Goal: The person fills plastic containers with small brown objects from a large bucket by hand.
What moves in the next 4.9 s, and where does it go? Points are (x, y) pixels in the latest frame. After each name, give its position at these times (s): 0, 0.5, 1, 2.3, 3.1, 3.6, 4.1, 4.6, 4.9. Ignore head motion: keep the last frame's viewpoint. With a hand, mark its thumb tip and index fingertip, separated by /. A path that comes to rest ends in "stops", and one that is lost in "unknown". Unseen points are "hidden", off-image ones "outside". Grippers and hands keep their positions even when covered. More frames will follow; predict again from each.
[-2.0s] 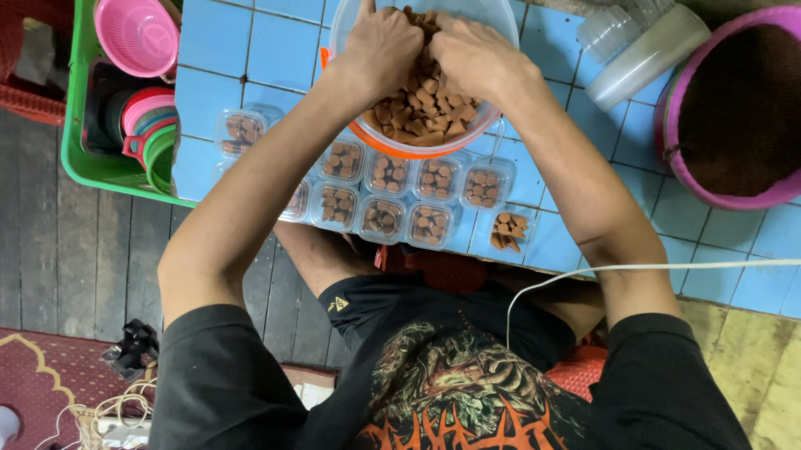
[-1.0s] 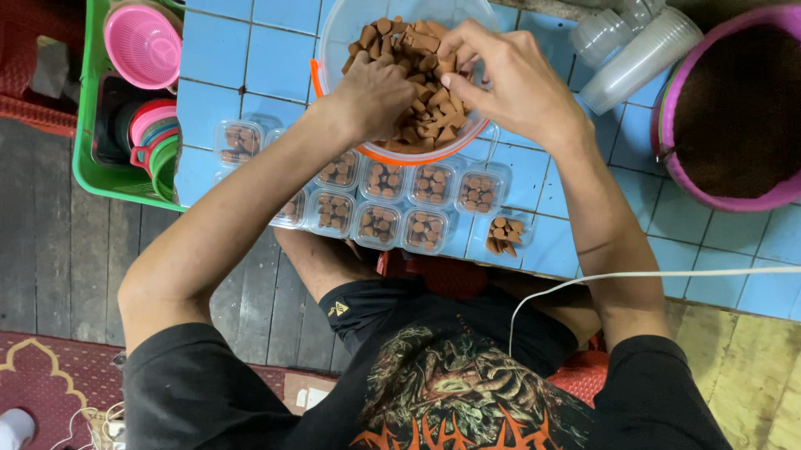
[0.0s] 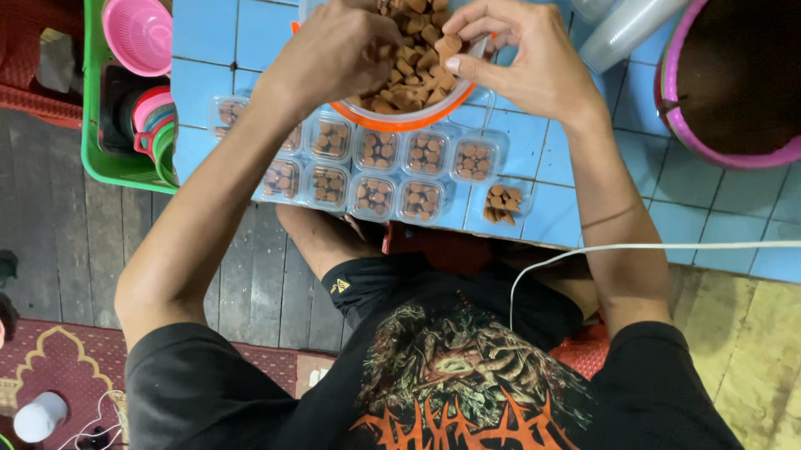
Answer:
clear plastic lid: (472, 108) (472, 108) (472, 108) (472, 108) (472, 108) (472, 108) (472, 108) (480, 102) (488, 100)
small brown cone: (448, 48) (518, 108) (536, 202) (522, 209) hidden hidden hidden hidden hidden
small brown cone: hidden (441, 83) (513, 201) (507, 218) hidden hidden hidden hidden hidden
left hand: (380, 63)/(391, 48) (440, 79)/(436, 76) (509, 205)/(514, 196) (507, 231)/(506, 227) (503, 220)/(492, 181) (498, 217)/(484, 178) (469, 179)/(451, 151) (455, 159)/(451, 147) (470, 157)/(464, 139)
right hand: (449, 59)/(449, 34) (514, 118)/(520, 94) (539, 204)/(551, 196) (524, 225)/(523, 222) (530, 214)/(529, 199) (527, 212)/(529, 198) (512, 138)/(521, 118) (482, 108)/(489, 87) (516, 92)/(508, 78)

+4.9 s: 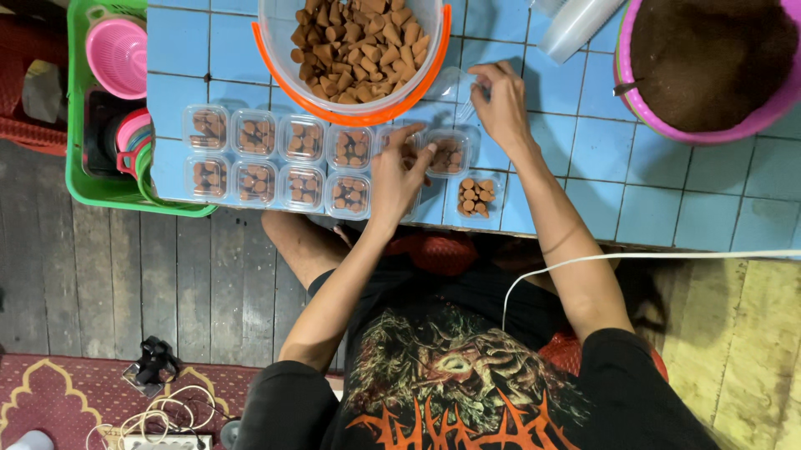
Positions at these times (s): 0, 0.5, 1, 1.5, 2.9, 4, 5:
clear plastic lid: (452, 94) (475, 119) (498, 179) (484, 193) (483, 195) (484, 195) (473, 191)
left hand: (431, 144)/(426, 128) (454, 114)/(457, 118) (480, 185)/(470, 152) (467, 212)/(460, 197) (468, 209)/(460, 178) (473, 215)/(462, 177) (282, 98)/(237, 68)
right hand: (477, 84)/(468, 71) (502, 128)/(491, 121) (520, 188)/(534, 164) (500, 205)/(512, 188) (493, 210)/(504, 183) (484, 216)/(507, 179) (412, 106)/(446, 58)

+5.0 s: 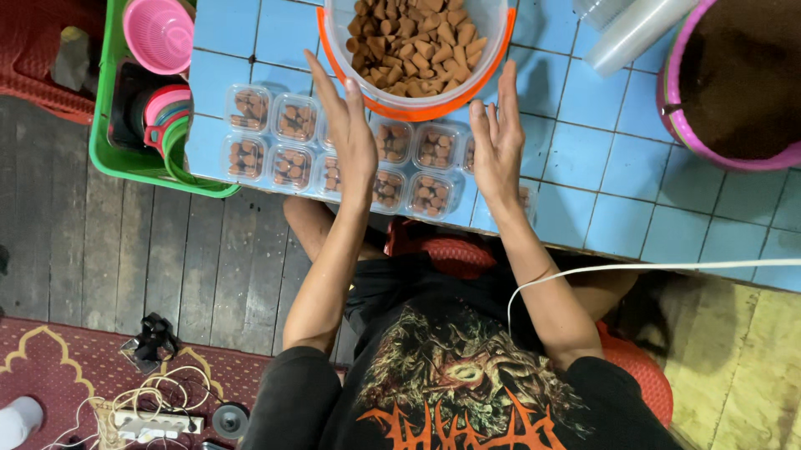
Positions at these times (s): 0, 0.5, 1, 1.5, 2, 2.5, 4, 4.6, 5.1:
clear bucket with orange handle: (416, 35) (418, 24) outside outside outside outside stops
clear plastic lid: (521, 204) (521, 204) (521, 204) (521, 204) (521, 204) (521, 204) (483, 202) (469, 195) (459, 192)
small clear container of brown cones: (521, 205) (521, 205) (521, 205) (521, 205) (521, 205) (521, 205) (483, 203) (469, 196) (459, 193)
left hand: (350, 88)/(305, 56) (364, 70)/(327, 34) (388, 24)/outside outside outside (387, 39)/outside (441, 218)/(438, 186) (415, 206)/(399, 173) (347, 203)/(339, 178)
right hand: (475, 109)/(512, 65) (460, 87)/(497, 50) (489, 40)/(523, 1) (500, 7)/outside (501, 1)/outside (501, 51)/(532, 17) (473, 206)/(494, 182) (463, 186)/(478, 165) (360, 152)/(365, 121)

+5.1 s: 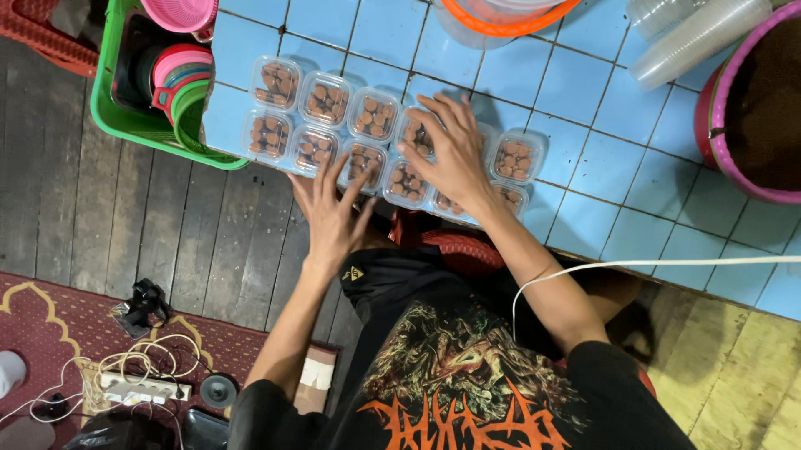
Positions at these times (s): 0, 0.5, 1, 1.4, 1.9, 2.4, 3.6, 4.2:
small clear container of brown cones: (374, 116) (375, 116) (384, 85) (389, 62) (395, 33) stops
small clear container of brown cones: (362, 165) (364, 163) (372, 133) (377, 112) (384, 83) stops
small clear container of brown cones: (418, 135) (418, 135) (418, 135) (418, 135) (418, 135) (422, 138) (442, 60) (444, 58)
small clear container of brown cones: (407, 181) (407, 181) (407, 181) (407, 181) (407, 181) (410, 184) (429, 111) (431, 111)
left hand: (378, 197)/(374, 170) (356, 185)/(365, 167) (352, 155)/(373, 136) (351, 134)/(376, 118) (360, 108)/(381, 88) (406, 184)/(402, 157) (416, 131)/(427, 123) (458, 206)/(452, 175)
right hand: (398, 146)/(407, 113) (377, 135)/(382, 95) (386, 106)/(396, 67) (391, 82)/(400, 44) (398, 51)/(405, 14) (430, 131)/(434, 102) (445, 78)/(448, 48) (472, 130)/(478, 101)

